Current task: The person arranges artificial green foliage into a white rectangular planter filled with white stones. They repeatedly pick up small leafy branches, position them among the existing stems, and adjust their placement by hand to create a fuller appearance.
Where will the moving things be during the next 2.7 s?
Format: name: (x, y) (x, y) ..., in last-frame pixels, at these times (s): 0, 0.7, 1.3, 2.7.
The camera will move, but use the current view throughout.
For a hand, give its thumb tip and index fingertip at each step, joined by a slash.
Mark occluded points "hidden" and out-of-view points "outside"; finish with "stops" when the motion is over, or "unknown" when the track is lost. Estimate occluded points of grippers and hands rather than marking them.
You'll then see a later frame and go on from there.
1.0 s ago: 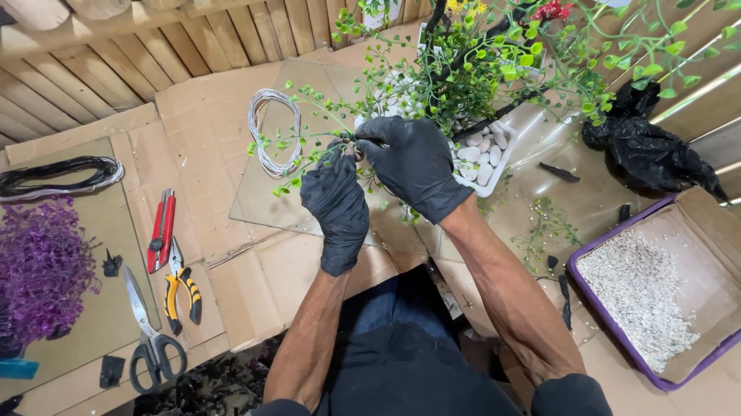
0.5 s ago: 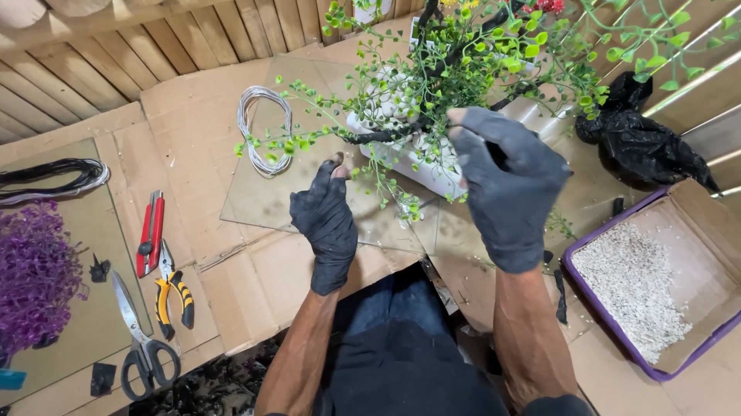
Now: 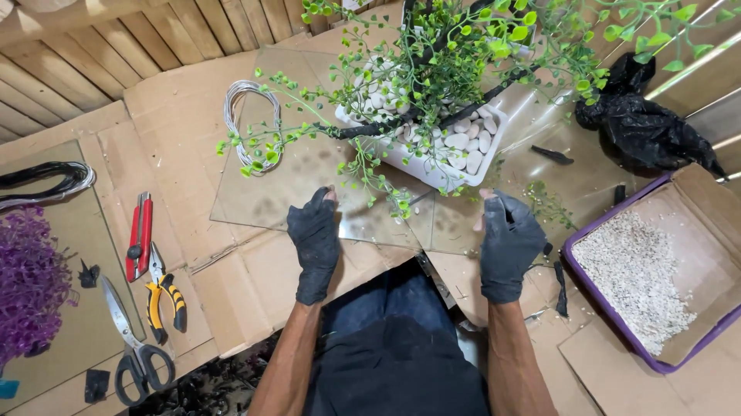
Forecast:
small green leafy sprig: (537, 223) (537, 223) (537, 223) (511, 203)
left hand: (331, 202)/(331, 192) (343, 215)/(340, 207) (337, 219)/(329, 209) (367, 234)/(348, 204)
right hand: (495, 193)/(492, 194) (470, 209)/(472, 214) (518, 227)/(543, 212) (507, 222)/(516, 213)

